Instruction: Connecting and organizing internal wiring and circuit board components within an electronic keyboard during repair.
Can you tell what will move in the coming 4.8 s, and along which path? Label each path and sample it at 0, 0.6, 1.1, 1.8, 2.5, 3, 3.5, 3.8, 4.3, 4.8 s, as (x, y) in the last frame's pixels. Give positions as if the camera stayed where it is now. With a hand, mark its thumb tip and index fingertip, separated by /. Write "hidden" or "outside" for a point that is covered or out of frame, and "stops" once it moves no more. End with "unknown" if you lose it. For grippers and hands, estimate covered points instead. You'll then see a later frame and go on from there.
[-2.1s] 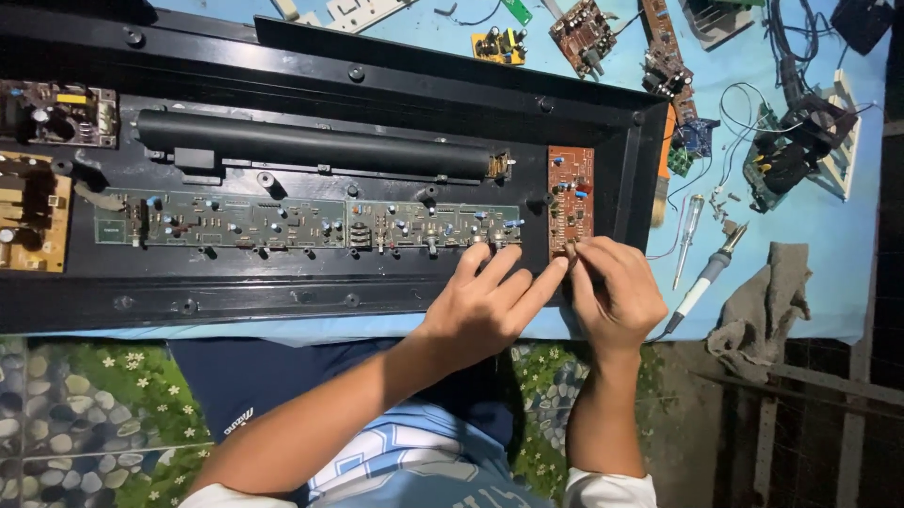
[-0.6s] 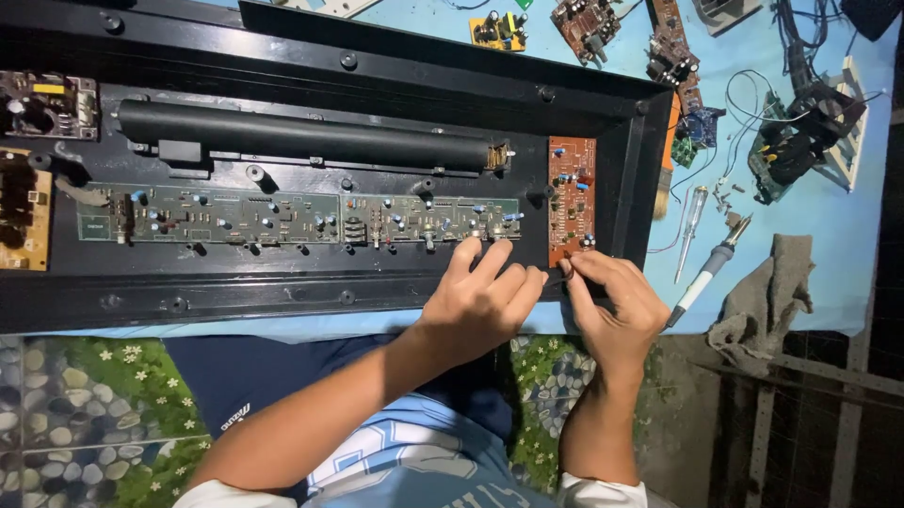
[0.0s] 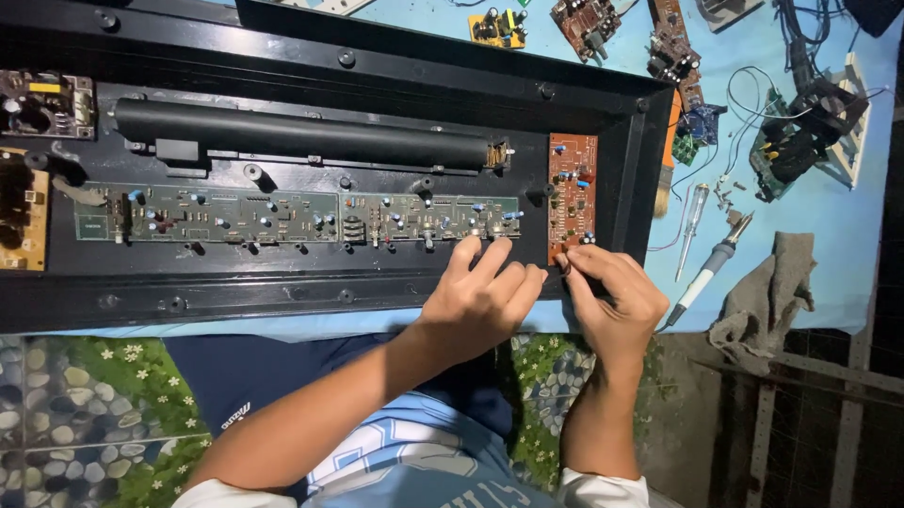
long thin dark wire: (679, 199) (679, 199) (679, 199) (679, 199) (679, 199) (654, 220) (653, 214) (665, 208) (589, 292) (461, 436)
short black wire lead: (557, 275) (556, 274) (557, 267) (504, 283) stops
left hand: (528, 267)/(534, 268) (527, 266)/(534, 268) (543, 273)/(544, 265) (290, 328)/(300, 339) unknown
right hand: (564, 256)/(570, 257) (564, 259)/(568, 258) (580, 264)/(568, 257) (614, 273)/(617, 250) (657, 275)/(661, 259) (637, 222)/(648, 208) (656, 224)/(654, 195) (665, 215)/(668, 192) (707, 249)/(715, 233) (484, 405)/(493, 400)

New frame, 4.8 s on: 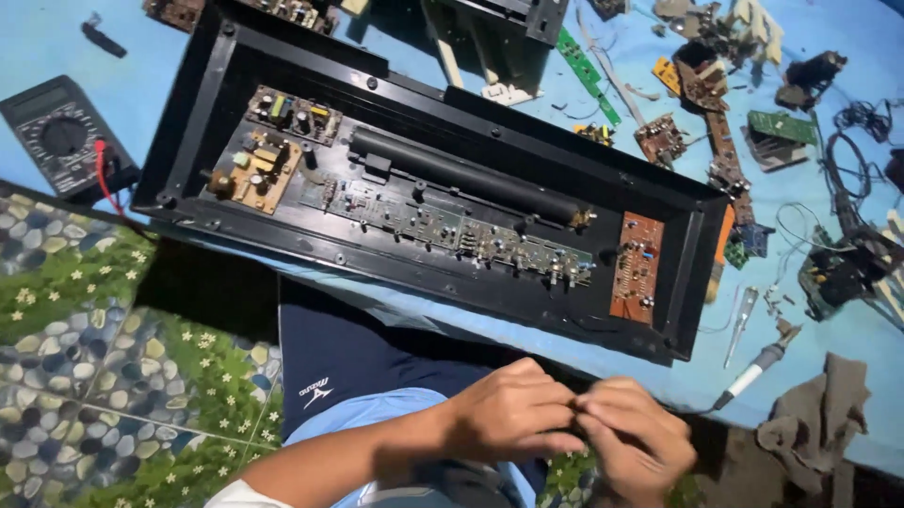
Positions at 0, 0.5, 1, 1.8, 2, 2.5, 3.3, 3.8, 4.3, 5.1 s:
long thin dark wire: (576, 405) (571, 384) (609, 380) (520, 348) (495, 365) (493, 327) (503, 360) (494, 337) (497, 327) (485, 309)
left hand: (574, 442)/(568, 421) (534, 403)/(531, 406) (505, 393)/(492, 400) (453, 360)/(446, 366) (473, 363)/(479, 370) (487, 344)/(498, 361) (365, 310)/(387, 311) (487, 352)/(494, 319) (487, 348)/(478, 375) (458, 339)/(446, 369)
right hand: (579, 417)/(590, 409) (605, 371)/(614, 376) (750, 363)/(747, 373) (594, 345)/(618, 325) (510, 370)/(522, 351) (486, 374)/(486, 355) (567, 353)/(545, 338) (514, 328)/(514, 309) (523, 311)/(515, 294) (567, 311)/(569, 298)

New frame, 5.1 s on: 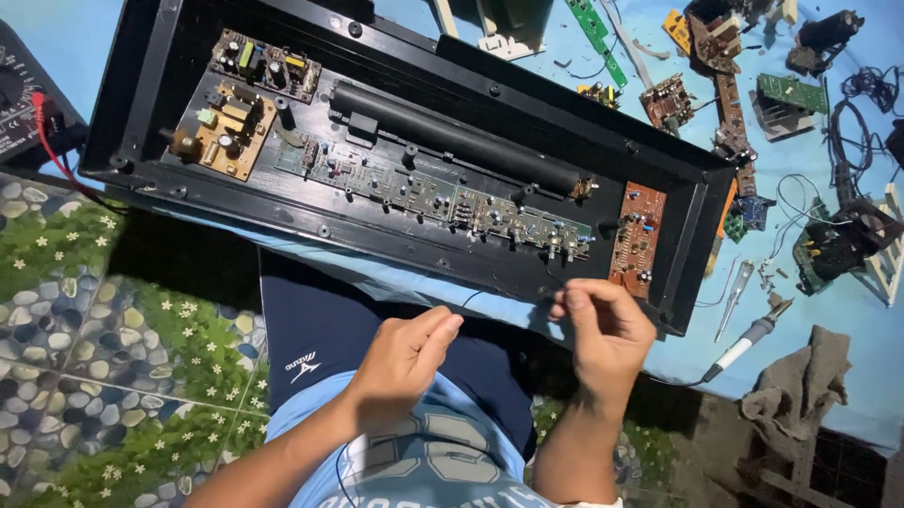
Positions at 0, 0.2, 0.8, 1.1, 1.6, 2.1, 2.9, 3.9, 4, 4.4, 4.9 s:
long thin dark wire: (483, 295) (485, 298) (500, 315) (494, 315) (502, 322) (501, 325) (511, 331) (512, 319) (521, 311) (517, 266) (507, 240)
left hand: (452, 326)/(438, 356) (459, 330)/(447, 359) (467, 342)/(438, 375) (468, 341)/(446, 372) (472, 350)/(446, 378) (471, 349)/(445, 380) (474, 353)/(452, 380) (467, 350)/(442, 382) (458, 351)/(433, 379) (403, 308)/(394, 323) (412, 201)/(389, 205)
right hand: (568, 297)/(571, 284) (513, 323)/(531, 273) (576, 297)/(573, 294) (521, 339)/(539, 279) (534, 316)/(537, 309) (532, 309)/(538, 313) (564, 308)/(561, 315) (555, 287)/(559, 275) (584, 268)/(586, 261) (608, 224)/(610, 208) (558, 210)/(560, 197)

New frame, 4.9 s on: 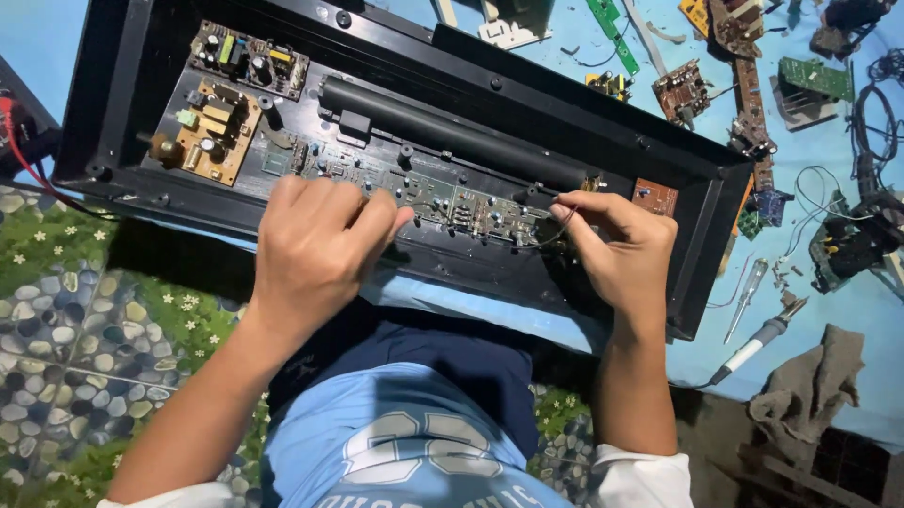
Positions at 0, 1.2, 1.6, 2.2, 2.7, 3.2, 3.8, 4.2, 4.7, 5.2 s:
long thin dark wire: (508, 243) (479, 235) (478, 237) (476, 248) (475, 253) (476, 253) (466, 234) (464, 231) (470, 234) (585, 293)
left hand: (406, 201)/(381, 205) (390, 203)/(376, 198) (389, 204)/(374, 199) (386, 204)/(374, 199) (384, 204)/(373, 199) (386, 203)/(373, 198) (384, 205)/(373, 197) (384, 204)/(372, 199) (390, 211)/(380, 207) (499, 264)/(503, 180)
right hand: (564, 209)/(567, 195) (563, 213)/(558, 193) (557, 210)/(551, 191) (550, 216)/(545, 201) (545, 216)/(540, 210) (540, 216)/(537, 217) (532, 218)/(531, 218) (542, 217)/(539, 216) (549, 212)/(545, 210) (563, 242)/(574, 238)

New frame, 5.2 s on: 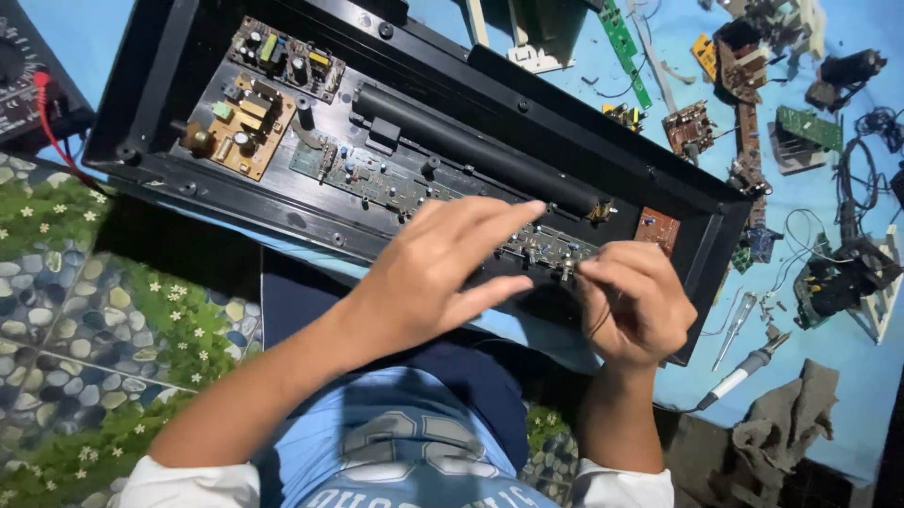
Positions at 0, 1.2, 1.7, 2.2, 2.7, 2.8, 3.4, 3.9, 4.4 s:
long thin dark wire: (599, 317) (560, 377) (564, 376) (584, 386) (555, 375) (553, 376) (556, 379) (611, 329) (577, 301)
left hand: (521, 286)/(534, 206) (522, 334)/(547, 316) (508, 361)/(526, 336) (449, 322)/(459, 328) (502, 355)/(523, 338) (499, 352)/(524, 339) (499, 357)/(524, 345) (474, 327)/(493, 314) (512, 299)/(516, 269)
right hand: (579, 266)/(591, 264) (548, 324)/(540, 319) (532, 344)/(542, 337) (551, 349)/(557, 344) (525, 349)/(533, 338) (521, 350)/(530, 338) (524, 351)/(533, 341) (596, 299)/(596, 300) (571, 246)/(571, 242)

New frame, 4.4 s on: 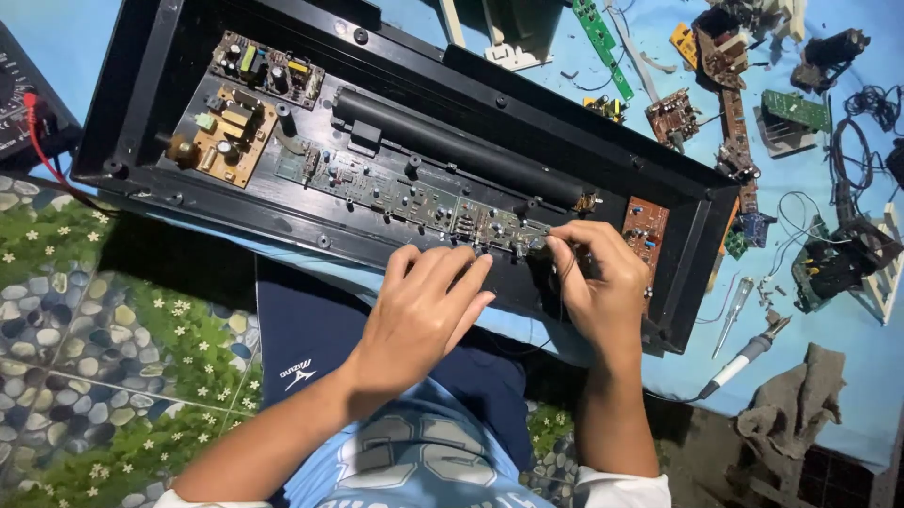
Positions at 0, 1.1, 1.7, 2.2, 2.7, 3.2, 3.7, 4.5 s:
long thin dark wire: (562, 289) (566, 291) (516, 300) (501, 308) (496, 307) (499, 311) (506, 316) (503, 330)
left hand: (495, 289)/(497, 259) (510, 278)/(512, 281) (524, 342)/(503, 316) (489, 326)/(467, 354) (469, 322)/(454, 336) (471, 333)/(466, 337) (476, 334)/(469, 342) (483, 347)/(463, 372)
right hand: (553, 235)/(553, 231) (541, 266)/(542, 262) (511, 310)/(526, 288) (509, 300)/(516, 295) (518, 307)/(520, 301) (524, 296)/(525, 311) (537, 291)/(526, 325) (514, 328)/(518, 320)

